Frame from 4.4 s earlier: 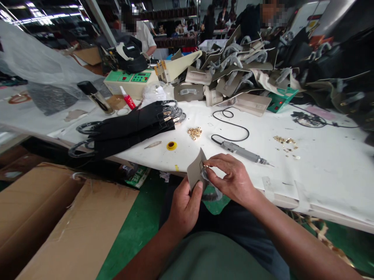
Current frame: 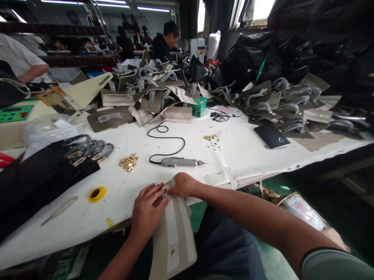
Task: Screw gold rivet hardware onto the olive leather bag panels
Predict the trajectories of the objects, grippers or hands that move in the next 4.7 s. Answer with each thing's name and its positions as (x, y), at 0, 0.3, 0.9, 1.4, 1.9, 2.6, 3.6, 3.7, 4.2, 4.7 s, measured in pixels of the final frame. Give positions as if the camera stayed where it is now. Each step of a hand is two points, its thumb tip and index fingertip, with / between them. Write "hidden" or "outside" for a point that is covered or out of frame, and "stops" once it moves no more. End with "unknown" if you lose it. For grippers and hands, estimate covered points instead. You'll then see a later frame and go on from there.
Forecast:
olive leather bag panel with wrapped handle: (172, 232) (173, 229) (173, 226) (173, 225) (173, 226) (172, 204) (172, 208) (172, 208) (173, 218) (176, 228)
right hand: (170, 193)/(172, 192) (170, 191)/(173, 187) (223, 147)/(222, 147) (223, 146)/(223, 148) (222, 146)/(223, 149) (220, 146)/(219, 150) (224, 148)/(225, 150) (224, 148)/(224, 151) (225, 146)/(226, 150) (185, 179)/(189, 182)

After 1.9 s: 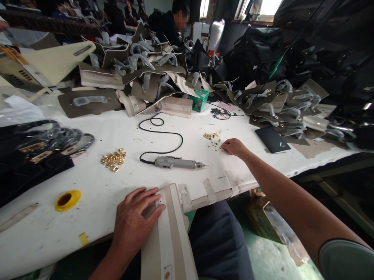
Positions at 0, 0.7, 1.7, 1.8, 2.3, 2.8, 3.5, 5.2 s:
olive leather bag panel with wrapped handle: (167, 241) (166, 213) (165, 218) (165, 219) (167, 231) (170, 244) (170, 255) (167, 228)
left hand: (160, 204)/(159, 198) (156, 209)/(157, 200) (156, 211)/(159, 201) (156, 212)/(159, 201) (157, 212)/(159, 202) (164, 209)/(161, 201) (163, 208)/(161, 201) (163, 216)/(160, 205)
right hand: (223, 147)/(223, 150) (221, 147)/(219, 150) (224, 149)/(224, 151) (225, 149)/(224, 152) (225, 146)/(226, 151) (184, 187)/(188, 189) (160, 205)/(165, 207) unknown

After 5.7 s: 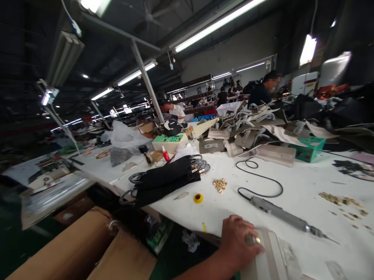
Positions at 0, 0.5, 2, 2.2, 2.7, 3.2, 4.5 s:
olive leather bag panel with wrapped handle: (266, 261) (262, 267) outside outside outside (261, 279) outside
gray corded electric screwdriver: (282, 215) hidden hidden (262, 205) (262, 205) (255, 212) (290, 220)
left hand: (264, 254)/(259, 238) (263, 253)/(258, 238) (261, 244)/(259, 235) (262, 243)/(260, 235) (262, 242)/(260, 235) (256, 239)/(257, 228) (262, 254)/(262, 245)

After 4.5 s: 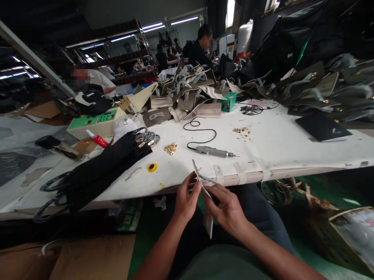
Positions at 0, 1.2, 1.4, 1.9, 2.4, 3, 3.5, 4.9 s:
olive leather bag panel with wrapped handle: (206, 201) (205, 182) (210, 185) (214, 180) (200, 173) (197, 176) (200, 179) hidden
gold ring fitting: hidden (203, 163) (207, 162) (204, 152) hidden hidden hidden hidden
left hand: (200, 181)/(200, 176) (196, 174)/(197, 166) (196, 171)/(197, 164) (192, 159)/(203, 158) (200, 172)/(202, 177) (197, 173)/(199, 184) (198, 172)/(200, 177) (197, 160)/(199, 165)
right hand: (206, 198)/(201, 192) (205, 164)/(205, 166) (207, 158)/(206, 159) (224, 165)/(226, 172) (211, 190)/(213, 183) (210, 188)/(206, 183) (214, 195)/(204, 188) (249, 117)/(249, 117)

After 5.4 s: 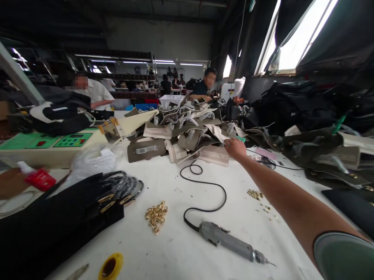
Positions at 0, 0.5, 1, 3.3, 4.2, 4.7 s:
olive leather bag panel with wrapped handle: (219, 135) (252, 161) outside outside outside outside
gold ring fitting: hidden hidden hidden (161, 251) outside outside
right hand: (226, 145)/(225, 140) (282, 158)/(275, 153) outside (162, 252)/(162, 255) outside outside

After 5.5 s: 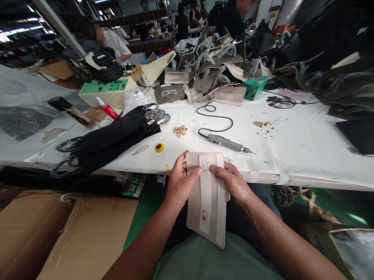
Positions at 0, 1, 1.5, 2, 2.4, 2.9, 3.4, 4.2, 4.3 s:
olive leather bag panel with wrapped handle: (206, 198) (214, 193) (215, 186) (212, 185) (208, 187) (208, 184) (208, 187) (211, 189) (211, 190)
small gold screw: hidden hidden hidden hidden hidden hidden (274, 136) (209, 160) (208, 160)
left hand: (201, 167)/(193, 154) (210, 164)/(207, 157) (208, 164)/(206, 156) (207, 163)/(207, 150) (207, 161)/(209, 158) (207, 161)/(208, 159) (207, 162)/(208, 158) (210, 165)/(210, 160) (210, 165)/(210, 159)
right hand: (211, 167)/(207, 169) (213, 162)/(215, 165) (213, 163)/(216, 164) (213, 163)/(216, 164) (215, 159)/(217, 159) (277, 138)/(276, 137) (275, 137)/(275, 139) (211, 159)/(212, 163) (210, 159)/(211, 163)

